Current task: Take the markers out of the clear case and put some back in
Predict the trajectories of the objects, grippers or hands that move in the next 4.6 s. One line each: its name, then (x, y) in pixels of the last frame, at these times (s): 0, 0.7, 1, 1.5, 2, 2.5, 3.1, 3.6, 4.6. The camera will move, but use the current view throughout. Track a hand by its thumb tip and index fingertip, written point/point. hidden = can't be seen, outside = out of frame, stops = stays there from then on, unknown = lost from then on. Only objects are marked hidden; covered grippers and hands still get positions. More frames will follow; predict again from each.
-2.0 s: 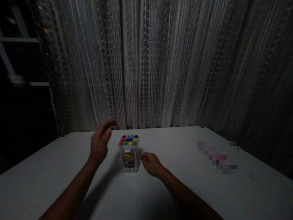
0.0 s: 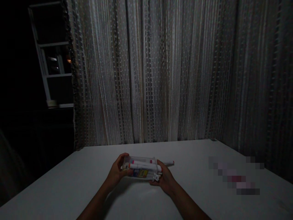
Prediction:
clear plastic marker case: (140, 169) (136, 175) (133, 174) (126, 174) (111, 177) (119, 172) (111, 175) (100, 160) (126, 157)
white marker with dark red ends: (166, 164) (156, 159) (164, 161) stops
white marker with orange ends: hidden hidden hidden (179, 188) (196, 194) (196, 194) (196, 194) hidden hidden
left hand: (133, 170)/(128, 155) (126, 174)/(124, 159) (125, 173)/(123, 159) (116, 172)/(115, 158) (102, 178)/(101, 165) (111, 167)/(109, 154) (101, 169)/(100, 157) (91, 166)/(95, 163) (120, 166)/(117, 158)
right hand: (157, 159)/(152, 166) (160, 163)/(158, 160) (160, 164)/(155, 162) (156, 185)/(151, 172) (168, 184)/(161, 174) (164, 186)/(159, 173) (141, 196)/(140, 173) (142, 196)/(144, 168) (147, 194)/(148, 168)

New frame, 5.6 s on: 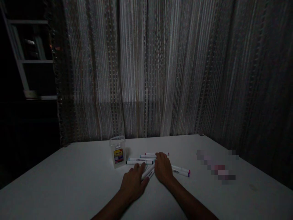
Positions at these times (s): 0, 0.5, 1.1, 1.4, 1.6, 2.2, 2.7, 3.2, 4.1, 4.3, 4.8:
white marker with orange ends: hidden (166, 181) (156, 169) (156, 170) (152, 171) (155, 175) (162, 183) stops
white marker with green ends: (149, 175) (145, 189) stops
white marker with teal green ends: hidden (131, 196) (132, 190) (133, 190) (132, 187) (133, 192) (133, 192) (136, 198) (135, 199) (139, 194) (142, 183)
white marker with yellow ends: hidden hidden hidden (121, 204) (121, 204) (121, 204) (121, 204) (121, 204) (122, 201) (122, 201) (126, 194)
left hand: (147, 177)/(145, 164) (138, 176)/(135, 177) (142, 168)/(141, 164) (144, 170)/(144, 162) (144, 168)/(143, 163) (139, 168)/(138, 163) (140, 170)/(140, 165) (136, 171)/(138, 167) (138, 172)/(139, 164) (138, 180)/(141, 165) (139, 174)/(140, 164)
right hand: (158, 160)/(156, 156) (169, 182)/(170, 184) (152, 161)/(154, 156) (153, 162)/(153, 157) (149, 161)/(150, 157) (152, 161)/(154, 158) (149, 162)/(150, 162) (151, 162)/(151, 159) (142, 172)/(145, 163) (143, 171)/(145, 165) (145, 167)/(145, 163)

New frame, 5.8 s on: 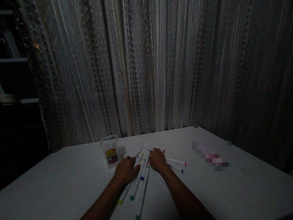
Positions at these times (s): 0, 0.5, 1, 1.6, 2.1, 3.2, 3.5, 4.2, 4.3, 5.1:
white marker with dark red ends: (152, 147) (150, 148) (146, 152) (145, 153) (144, 153) (143, 153) stops
white marker with teal green ends: (138, 179) (138, 179) (138, 179) (138, 179) (138, 179) (138, 179) (138, 179) (138, 179) (136, 185) (137, 181)
white marker with black ends: (138, 158) (135, 161) (133, 163) hidden hidden hidden hidden hidden hidden hidden
white marker with turquoise ends: (147, 147) (146, 150) (141, 153) (141, 155) (139, 158) (139, 156) (139, 155) (139, 155) hidden hidden
left hand: (139, 164)/(136, 161) (133, 165)/(133, 164) stops
right hand: (150, 157)/(150, 155) (154, 154)/(153, 154) (151, 158)/(148, 156) (151, 159)/(149, 158) (147, 161)/(146, 158) (143, 161)/(144, 157) (143, 160)/(144, 157) (139, 164)/(140, 161) stops

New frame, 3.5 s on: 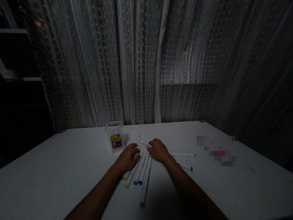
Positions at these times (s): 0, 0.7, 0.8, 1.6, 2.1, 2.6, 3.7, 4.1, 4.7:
white marker with teal green ends: (141, 167) (141, 167) (141, 171) (142, 167) (142, 165) (142, 165) (142, 163) (143, 161) (144, 161)
white marker with golden yellow ends: (129, 172) (137, 160) stops
right hand: (148, 148)/(149, 145) (144, 152)/(145, 149) (143, 152)/(144, 150) (144, 152)/(145, 149) (144, 152)/(145, 148) (144, 152)/(145, 149) (144, 151)/(145, 149) (144, 152)/(145, 150) (146, 148)/(147, 148)

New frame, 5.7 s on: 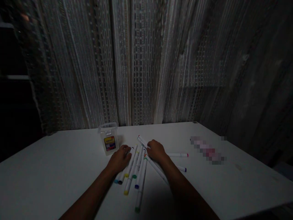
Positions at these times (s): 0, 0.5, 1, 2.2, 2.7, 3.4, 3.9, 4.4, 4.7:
white marker with light blue ends: (119, 175) (120, 175) (119, 175) (119, 175) (121, 173) (123, 161) (121, 165) (122, 169) (121, 169)
left hand: (130, 153)/(132, 149) (131, 153)/(132, 150) (131, 153)/(132, 150) (130, 153)/(132, 149) (129, 153)/(131, 149) (127, 150)/(127, 144) (128, 150)/(127, 144) (128, 152)/(128, 147) (128, 152)/(129, 147)

